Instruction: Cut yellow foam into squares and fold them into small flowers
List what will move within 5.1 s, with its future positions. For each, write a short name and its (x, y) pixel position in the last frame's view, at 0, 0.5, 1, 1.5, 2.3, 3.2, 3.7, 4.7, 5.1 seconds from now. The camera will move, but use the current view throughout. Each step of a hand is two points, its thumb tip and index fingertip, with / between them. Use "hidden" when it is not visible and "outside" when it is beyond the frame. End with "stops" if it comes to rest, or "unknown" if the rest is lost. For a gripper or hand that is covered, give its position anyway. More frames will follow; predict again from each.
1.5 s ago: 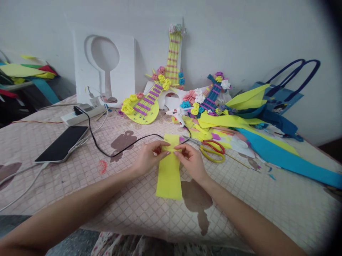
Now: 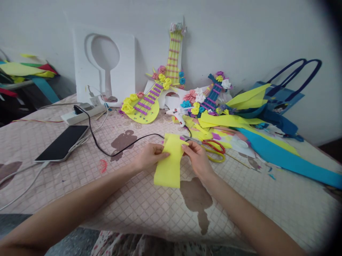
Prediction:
left hand: (172, 155)/(171, 156) (171, 155)/(172, 154) (167, 146)/(171, 148) (168, 149)/(169, 145) (168, 147)/(168, 143) (169, 147)/(171, 146) (169, 147)/(170, 145) (170, 150)/(172, 147) (173, 154)/(173, 149)
right hand: (181, 146)/(182, 146) (180, 154)/(176, 152) (180, 156)/(172, 158) (180, 148)/(177, 146) (174, 155)/(177, 158) (177, 154)/(179, 155) (176, 155)/(179, 158) (180, 150)/(181, 148) (178, 151)/(179, 152)

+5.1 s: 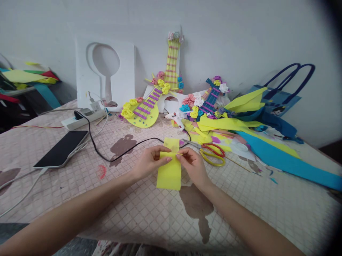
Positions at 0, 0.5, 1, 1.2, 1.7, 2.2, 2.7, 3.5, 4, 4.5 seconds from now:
yellow foam strip: (169, 168) (169, 168) (169, 170) (169, 171) (169, 168) (169, 170) (169, 168) (170, 162) (171, 159) (171, 159)
left hand: (172, 159)/(172, 154) (170, 157)/(171, 158) (171, 157)/(171, 159) (171, 158)/(171, 160) (171, 157)/(170, 159) (172, 157)/(170, 160) (168, 152)/(167, 159) (169, 155)/(168, 160) (170, 156)/(170, 157) (171, 158)/(171, 156)
right hand: (177, 156)/(178, 157) (176, 157)/(177, 157) (176, 158)/(176, 158) (174, 159)/(175, 160) (179, 154)/(175, 156) (175, 159)/(175, 160) (177, 156)/(178, 159) (175, 159)/(178, 146) (174, 160)/(179, 143) (176, 156)/(180, 142)

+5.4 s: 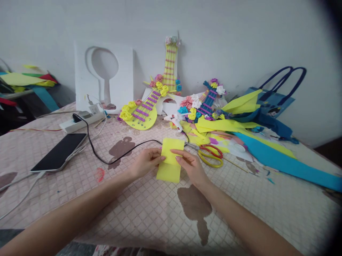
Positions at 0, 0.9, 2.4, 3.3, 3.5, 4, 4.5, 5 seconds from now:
yellow foam strip: (170, 160) (169, 158) (167, 158) (171, 155) (171, 154) (161, 150) (164, 153) (169, 154)
left hand: (169, 159)/(169, 158) (167, 156)/(166, 158) (161, 157)/(164, 141) (164, 154)/(162, 146) (169, 160)/(167, 145) (160, 147)/(167, 145) (153, 140)/(167, 142) (162, 149)/(163, 147)
right hand: (176, 158)/(172, 152) (175, 159)/(173, 147) (178, 163)/(168, 158) (176, 156)/(175, 155) (177, 156)/(175, 151) (178, 155)/(174, 146) (166, 170)/(167, 156) (176, 156)/(175, 153)

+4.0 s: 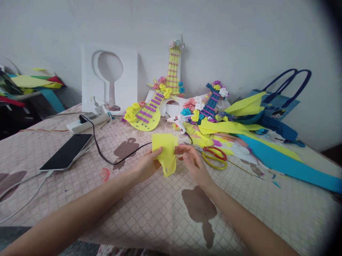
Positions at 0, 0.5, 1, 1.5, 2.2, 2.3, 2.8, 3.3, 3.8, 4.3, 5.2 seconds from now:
yellow foam strip: (166, 151) (169, 154) (174, 155) (177, 169) (178, 170) (179, 171) (174, 174) (174, 174) (174, 174) stops
left hand: (165, 148)/(171, 146) (158, 141)/(172, 144) (167, 150)/(168, 148) (171, 157)/(174, 160) (177, 164)/(180, 163) (179, 167)/(183, 165) (172, 157)/(175, 154) (171, 160)/(175, 155) (170, 158)/(176, 159) (168, 153)/(173, 161) (171, 160)/(174, 163)
right hand: (183, 156)/(179, 148) (171, 171)/(171, 158) (180, 157)/(179, 154) (183, 161)/(179, 150) (184, 154)/(181, 156) (184, 155)/(181, 156) (179, 172)/(171, 163) (181, 168)/(173, 161) (181, 169)/(172, 161) (180, 170)/(171, 163) (182, 166)/(171, 160)

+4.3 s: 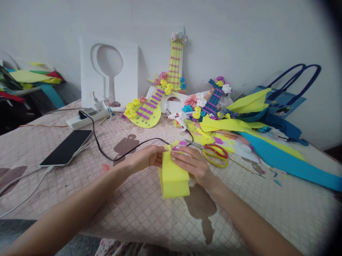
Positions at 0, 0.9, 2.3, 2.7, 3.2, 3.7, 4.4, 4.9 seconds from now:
left hand: (168, 150)/(173, 158) (172, 157)/(174, 160) (175, 160)/(175, 165) (173, 159)/(174, 164) (176, 161)/(176, 160) (176, 159)/(175, 160) (175, 156)/(173, 164) (172, 150)/(173, 159)
right hand: (180, 167)/(171, 160) (182, 164)/(172, 157) (179, 156)/(180, 157) (185, 150)/(182, 156) (179, 156)/(179, 157) (177, 157)/(179, 160) (178, 157)/(180, 162) (181, 154)/(183, 159)

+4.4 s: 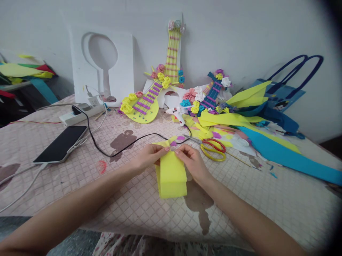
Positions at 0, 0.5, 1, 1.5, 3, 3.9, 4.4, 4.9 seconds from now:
yellow foam strip: (172, 172) (173, 168) (172, 160) (174, 156) (170, 152) (171, 157) stops
left hand: (172, 151)/(170, 159) (169, 145)/(170, 154) (170, 151)/(167, 157) (172, 147)/(170, 158) (167, 144)/(166, 142) (168, 146)/(168, 146) (168, 152)/(167, 146) (168, 151)/(167, 146)
right hand: (175, 152)/(177, 157) (178, 149)/(181, 154) (177, 152)/(175, 153) (181, 148)/(181, 151) (181, 148)/(181, 141) (180, 150)/(180, 149) stops

